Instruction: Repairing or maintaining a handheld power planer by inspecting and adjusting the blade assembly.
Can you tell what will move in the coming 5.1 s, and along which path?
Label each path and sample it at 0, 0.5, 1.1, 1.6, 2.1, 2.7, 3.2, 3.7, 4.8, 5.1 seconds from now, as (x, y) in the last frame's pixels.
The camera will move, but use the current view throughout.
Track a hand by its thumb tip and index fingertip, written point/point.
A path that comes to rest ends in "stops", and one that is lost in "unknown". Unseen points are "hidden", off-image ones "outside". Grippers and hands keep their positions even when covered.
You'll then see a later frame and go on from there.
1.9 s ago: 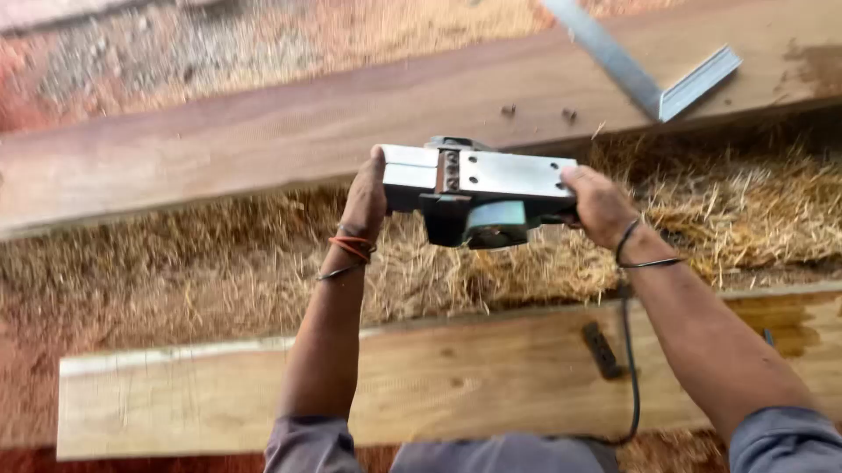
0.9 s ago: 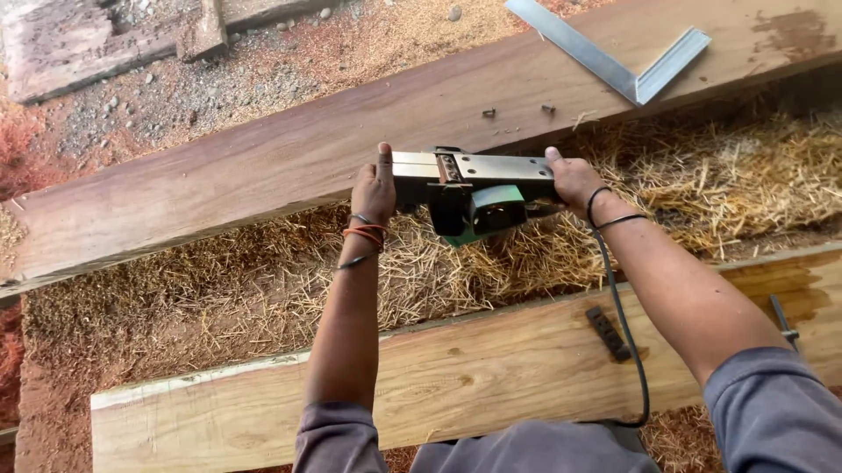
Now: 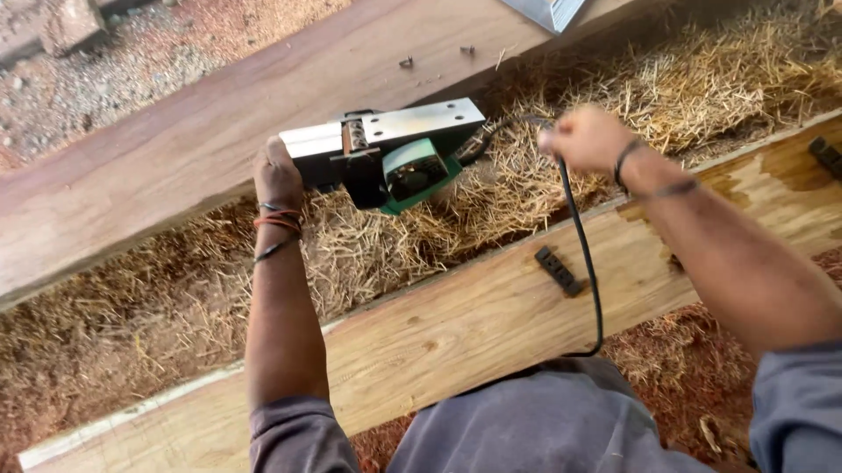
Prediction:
green and silver electric planer: (382, 154) (360, 160) (359, 158) (359, 166) (367, 155) (376, 162) stops
dark slotted blade clamp plate: (558, 271) (558, 271) (547, 273) (542, 274) (465, 32) (436, 36) stops
silver slotted planer blade assembly: (828, 156) (828, 156) (828, 156) (828, 156) (828, 156) (828, 156) (828, 156) (828, 156) (544, 214) (456, 232)
left hand: (290, 153)/(291, 153) (259, 172)/(275, 179) (265, 166)/(284, 171) (274, 165)/(293, 173) (277, 156)/(300, 181) (248, 198)/(262, 191) (296, 213)/(268, 202) (329, 223)/(303, 205) (398, 282)/(377, 256) (437, 296)/(414, 260)
right hand: (540, 142)/(554, 162) (538, 146)/(548, 122) (575, 287)/(530, 237) (563, 290)/(525, 244) (461, 63)/(470, 1) (425, 56)/outside (634, 95)/(653, 9) outside unknown

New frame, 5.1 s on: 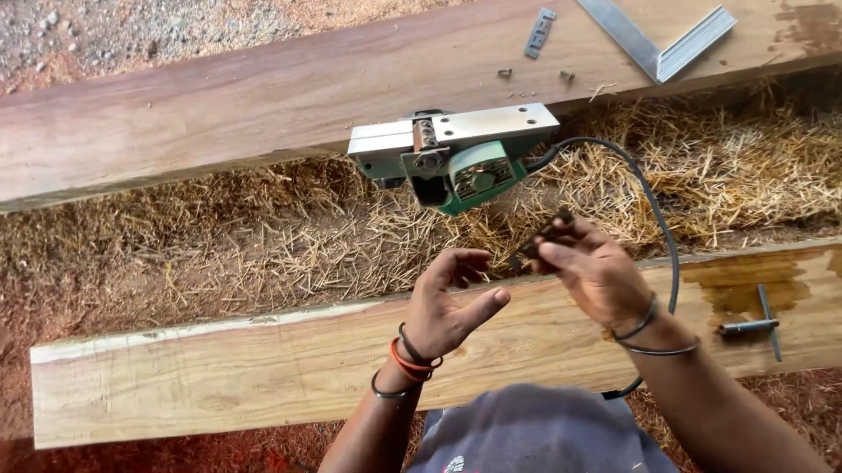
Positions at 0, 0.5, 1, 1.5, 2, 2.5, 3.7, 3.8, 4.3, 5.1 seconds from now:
silver slotted planer blade assembly: (541, 238) (500, 285) (499, 300) (497, 304) (504, 286) (550, 240) (520, 204) (526, 202) (537, 204) (547, 201)
left hand: (507, 296)/(488, 254) (478, 299)/(477, 294) (473, 302)/(469, 299) (471, 309)/(468, 306) (436, 226)/(435, 199) (433, 152)/(428, 125) (436, 152)/(434, 120) (427, 142)/(427, 106) (428, 159)/(434, 119) (433, 162)/(430, 130)
right hand: (552, 248)/(555, 229) (560, 287)/(516, 275) (558, 318)/(500, 296) (555, 324)/(494, 301) (567, 311)/(496, 283) (598, 286)/(540, 254) (570, 259)/(517, 230) (574, 257)/(521, 229) (584, 260)/(531, 230) (590, 257)/(538, 230)

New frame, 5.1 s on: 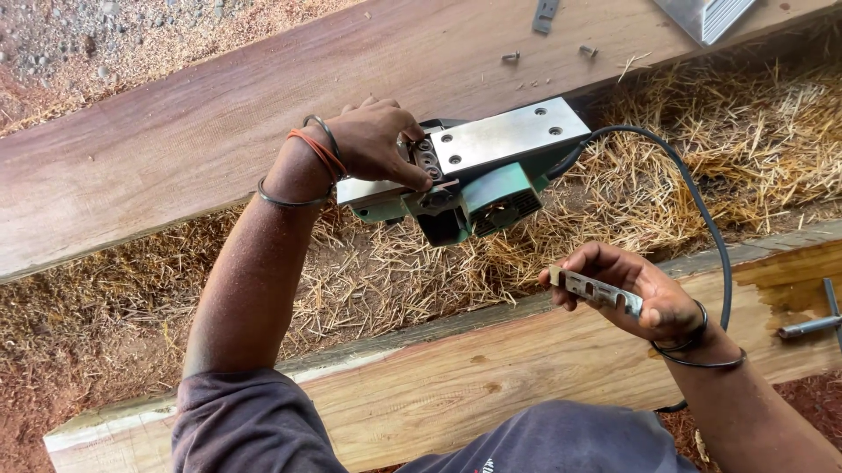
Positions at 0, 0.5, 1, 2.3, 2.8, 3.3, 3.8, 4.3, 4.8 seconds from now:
green and silver electric planer: (460, 172) (460, 174) (460, 172) (460, 171) (455, 169) (451, 172) (449, 174) (440, 175) (442, 177)
silver slotted planer blade assembly: (596, 290) (587, 286) (583, 282) (580, 279) (566, 277) (575, 230) (446, 92) (393, 105) (397, 104)
left hand: (430, 187)/(419, 143) (429, 188)/(414, 145) (430, 181)/(421, 142) (431, 173)/(409, 150) (426, 174)/(407, 177) stops
right hand: (645, 318)/(569, 271) (634, 312)/(561, 265) (630, 311)/(557, 263) (636, 303)/(553, 261) (626, 305)/(541, 260) (625, 262)/(543, 208) (464, 106)/(439, 87) (399, 122)/(398, 92) (398, 112)/(396, 90)

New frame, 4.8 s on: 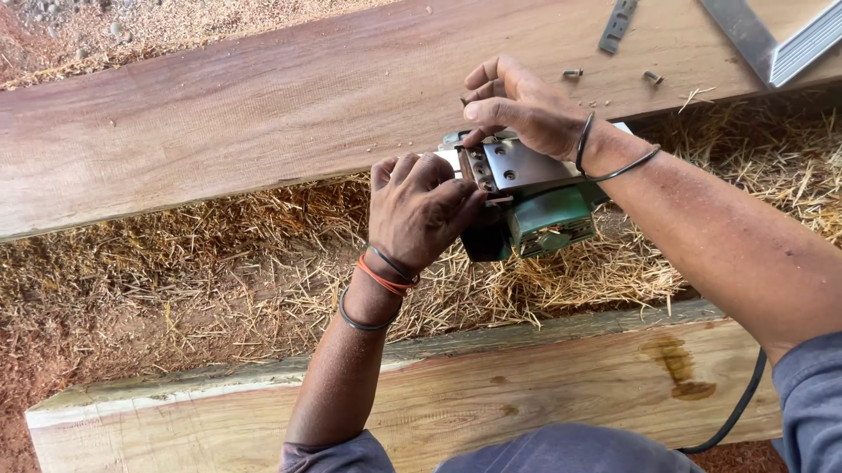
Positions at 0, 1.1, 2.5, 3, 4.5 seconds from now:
green and silver electric planer: (513, 191) (507, 188) (535, 182) (519, 177) (514, 181)
silver slotted planer blade assembly: (468, 105) (456, 140) (469, 181) (464, 188) (474, 172)
left hand: (484, 192)/(472, 188) (486, 189)/(441, 182) (455, 208)/(420, 172) (449, 217)/(419, 186) (476, 196)/(436, 185)
right hand: (473, 115)/(466, 89) (469, 144)/(454, 93) (513, 196)/(540, 78) (529, 168)/(528, 137) (501, 176)/(504, 156)

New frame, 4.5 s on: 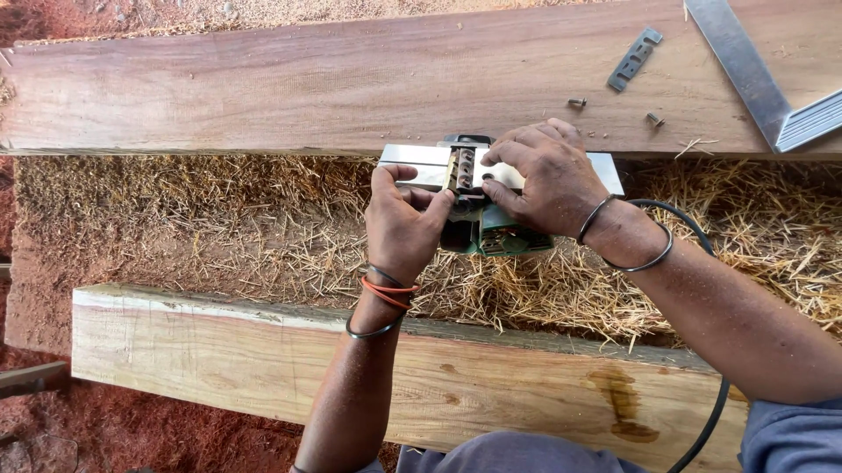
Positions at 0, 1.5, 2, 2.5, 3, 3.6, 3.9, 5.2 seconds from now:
left hand: (446, 194)/(416, 176) (455, 210)/(456, 155) (465, 206)/(451, 149) (463, 202)/(455, 149) (460, 204)/(451, 150) stops
right hand: (481, 183)/(489, 165) (518, 187)/(536, 160) (506, 192)/(525, 162) stops

